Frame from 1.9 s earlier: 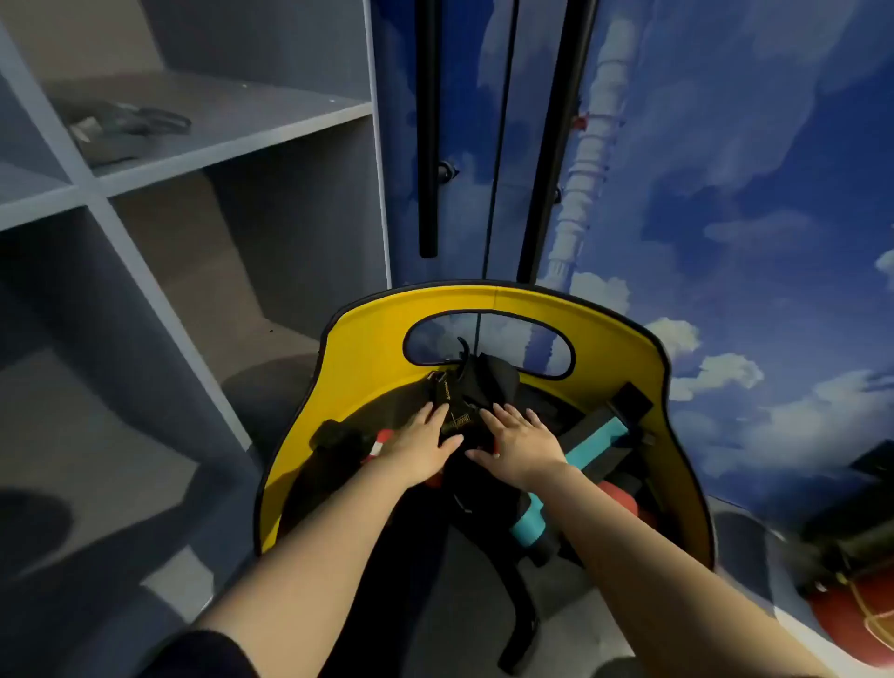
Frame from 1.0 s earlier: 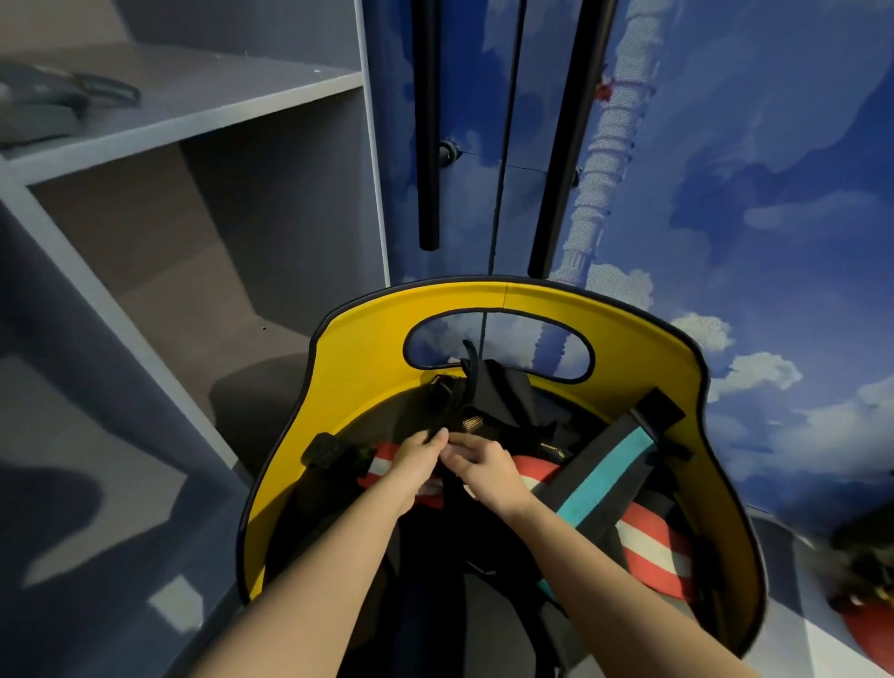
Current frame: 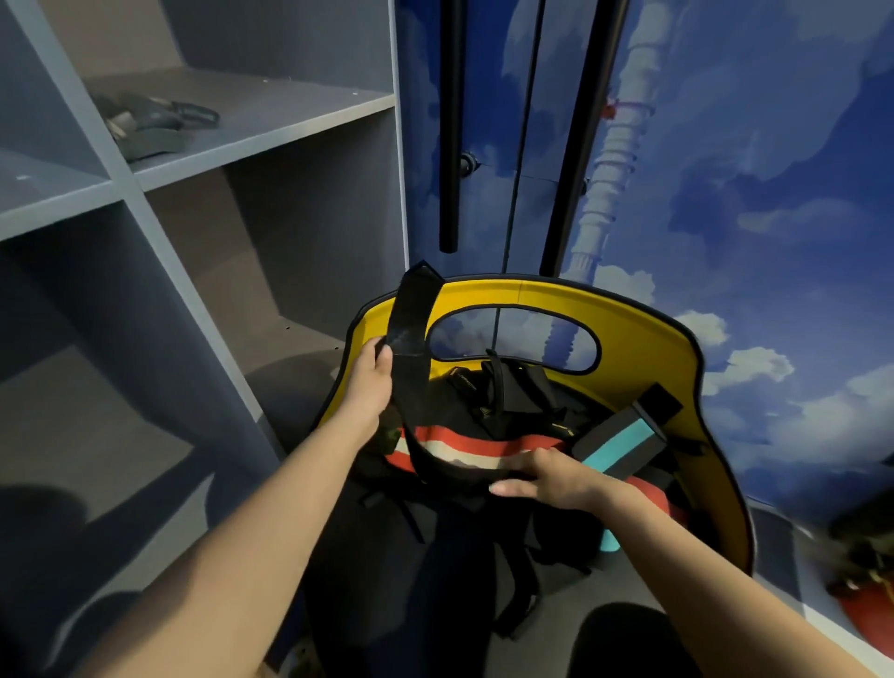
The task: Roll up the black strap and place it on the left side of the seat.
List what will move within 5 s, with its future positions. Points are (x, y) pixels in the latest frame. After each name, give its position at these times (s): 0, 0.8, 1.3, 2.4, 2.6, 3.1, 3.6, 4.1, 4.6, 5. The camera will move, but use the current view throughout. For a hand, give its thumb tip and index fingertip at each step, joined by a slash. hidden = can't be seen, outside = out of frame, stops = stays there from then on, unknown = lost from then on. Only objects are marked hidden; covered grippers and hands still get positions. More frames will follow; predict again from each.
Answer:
black strap: (416, 419) (477, 458) (451, 489) (464, 447) (462, 444) (445, 459) (454, 460) (460, 443) (460, 423) (459, 424)
red and white striped strap: (482, 452) (482, 452) (482, 452) (615, 460) (614, 457) (587, 452) stops
black strap with teal stripe: (615, 447) (615, 447) (615, 447) (664, 487) (663, 486) (659, 493) stops
left hand: (384, 346)/(385, 335) (465, 373)/(454, 373) (440, 435)/(419, 416) (450, 409)/(431, 390) (448, 406)/(429, 389) (435, 409)/(417, 389) (444, 410)/(425, 390) (452, 402)/(435, 387) (453, 416)/(445, 385) (462, 452)/(466, 438)
right hand: (488, 490)/(494, 483) (503, 392)/(495, 381) (465, 431)/(470, 423) (546, 432)/(567, 409) (542, 428)/(565, 409) (468, 467)/(462, 429) (508, 437)/(501, 415) (470, 416)/(474, 382) (472, 413)/(471, 388) (470, 417)/(472, 391)

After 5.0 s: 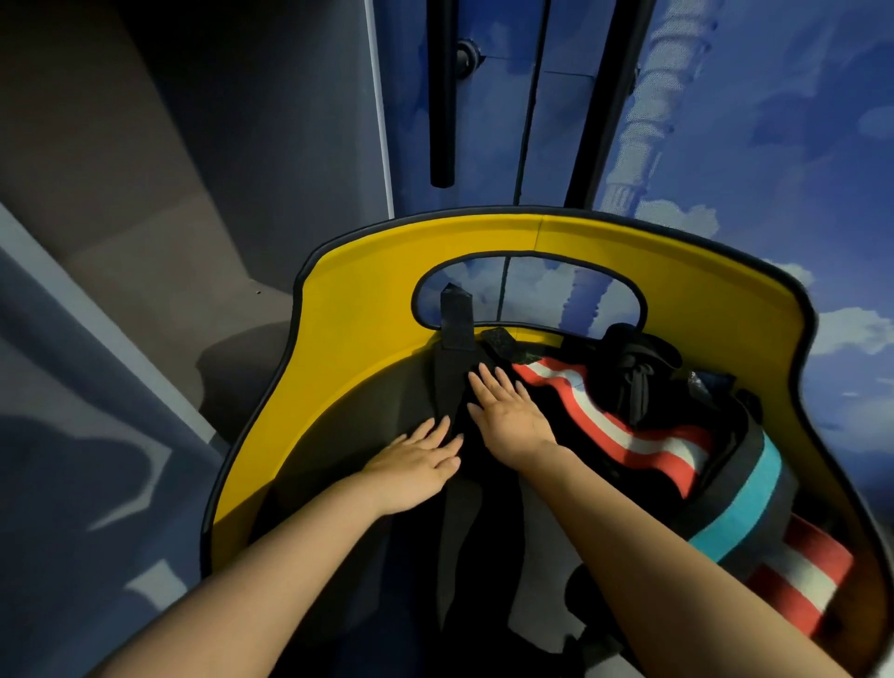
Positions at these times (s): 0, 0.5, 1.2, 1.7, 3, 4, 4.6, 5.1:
black strap: (455, 412) (479, 462) (529, 468) stops
red and white striped strap: (636, 445) (636, 445) (598, 420) (611, 427) (739, 421) (625, 463) (600, 479) (780, 639)
black strap with teal stripe: (740, 510) (740, 510) (738, 513) (691, 546) (767, 525) (667, 545) (671, 538) (690, 553)
left hand: (459, 450)/(466, 429) (472, 494)/(466, 451) (519, 521)/(504, 465) (608, 488)/(588, 450) (605, 447)/(582, 416) (624, 458)/(581, 378) (602, 448)/(560, 382) (645, 408)/(586, 384)
right hand: (471, 401)/(473, 367) (479, 494)/(482, 450) (631, 470)/(649, 417) (657, 486)/(667, 422) (739, 393)/(754, 415) (684, 430)/(703, 390) (661, 448)/(716, 410) (673, 413)/(664, 373)

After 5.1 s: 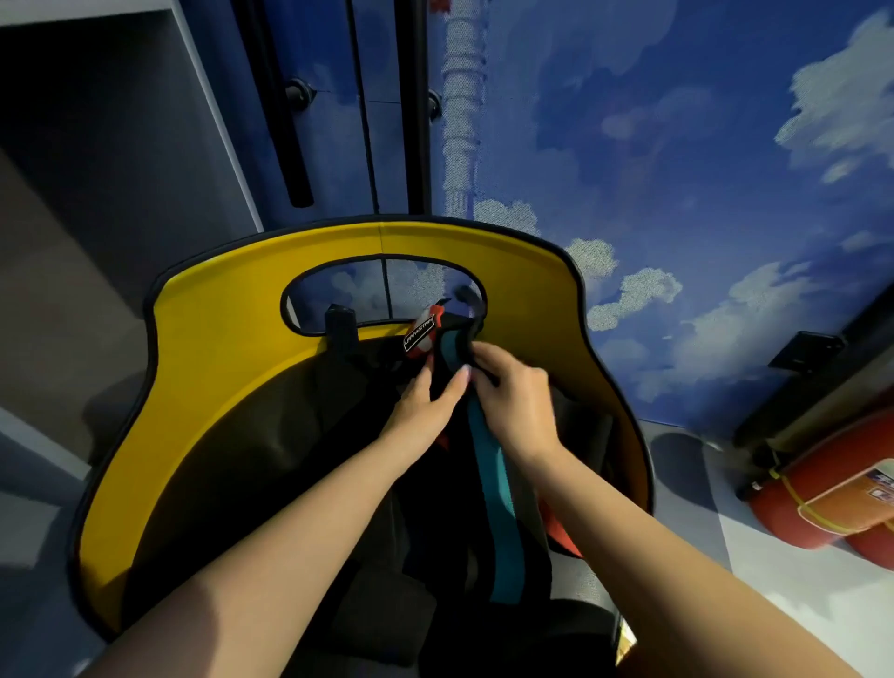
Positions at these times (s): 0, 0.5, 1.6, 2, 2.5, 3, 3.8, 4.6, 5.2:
black strap: hidden (500, 400) (520, 378) (515, 363) (503, 378) (498, 359) (356, 322) (345, 400) (357, 418)
black strap with teal stripe: (492, 468) (465, 489) (484, 492) (466, 488) stops
left hand: (463, 366)/(430, 358) (435, 380)/(387, 373) (497, 430)/(458, 360) (454, 370)/(442, 369) (479, 358)/(463, 327) (483, 317)/(473, 284) (349, 226)/(358, 229) (340, 387)/(328, 383) (324, 372)/(312, 364)
right hand: (479, 366)/(471, 336) (510, 358)/(527, 342) (513, 330)/(519, 337) (516, 320)/(520, 324) (519, 331)/(502, 365) (504, 311)/(493, 307) (370, 252)/(386, 236) (363, 344)/(375, 343) (356, 391)/(373, 370)

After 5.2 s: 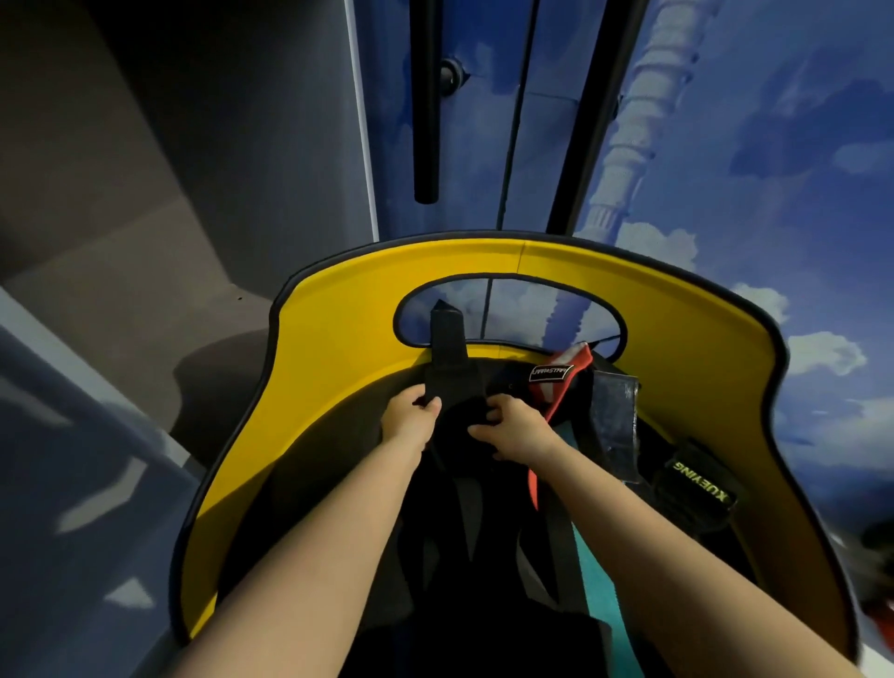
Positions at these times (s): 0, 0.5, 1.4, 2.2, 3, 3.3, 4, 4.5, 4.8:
black strap: (461, 454) (468, 479) (481, 547) (467, 585) (470, 661) (471, 664) outside outside outside
left hand: (432, 396)/(416, 381) (462, 472)/(441, 473) (428, 589)/(413, 543) outside/(419, 638) outside outside outside outside outside
right hand: (468, 428)/(484, 402) (489, 477)/(497, 463) (536, 609)/(533, 573) outside/(504, 646) outside outside outside outside outside

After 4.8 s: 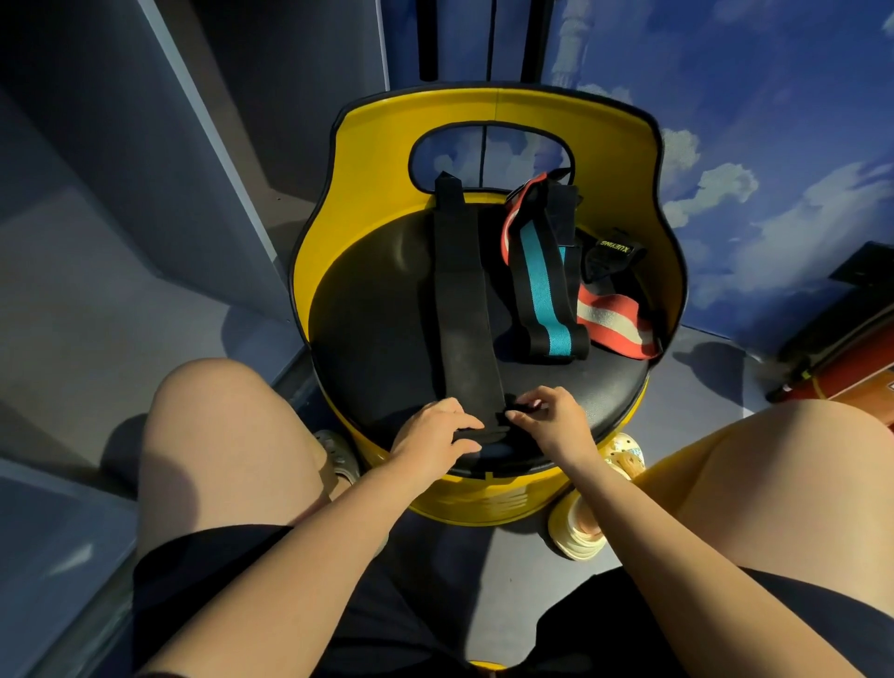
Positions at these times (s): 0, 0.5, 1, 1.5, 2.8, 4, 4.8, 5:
left hand: (479, 436)/(483, 415) (479, 434)/(480, 422) (478, 411)/(474, 418) (483, 432)/(481, 403) (471, 400)/(468, 382) (463, 401)/(463, 380) (464, 395)/(467, 374) (464, 389)/(465, 368)
right hand: (508, 409)/(517, 401) (498, 427)/(489, 413) (494, 413)/(497, 413) (495, 405)/(500, 408) (492, 398)/(491, 387) (475, 409)/(479, 382) stops

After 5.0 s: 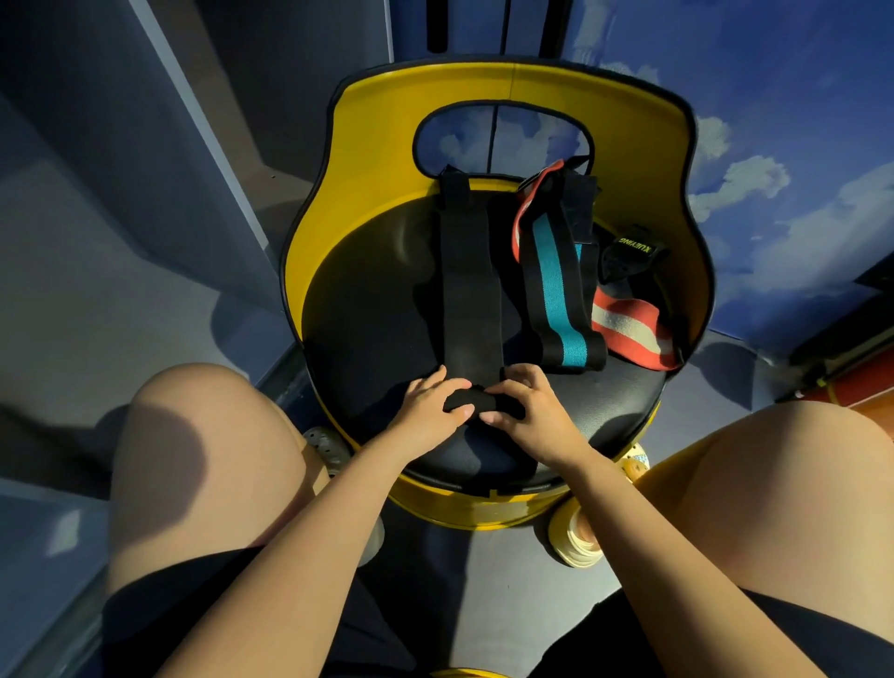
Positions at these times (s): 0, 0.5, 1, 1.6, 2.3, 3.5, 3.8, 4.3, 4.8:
left hand: (469, 401)/(470, 376) (467, 398)/(464, 378) (465, 379)/(461, 369) (460, 380)/(458, 375) (471, 402)/(465, 369) (471, 413)/(455, 379) (466, 398)/(454, 373) (464, 375)/(432, 348) (465, 374)/(441, 345)
right hand: (482, 417)/(486, 389) (482, 392)/(484, 378) (489, 386)/(487, 371) (489, 386)/(485, 381) (487, 371)/(489, 373) (474, 401)/(470, 384) (476, 382)/(481, 374) (484, 385)/(500, 353) (469, 391)/(477, 356)

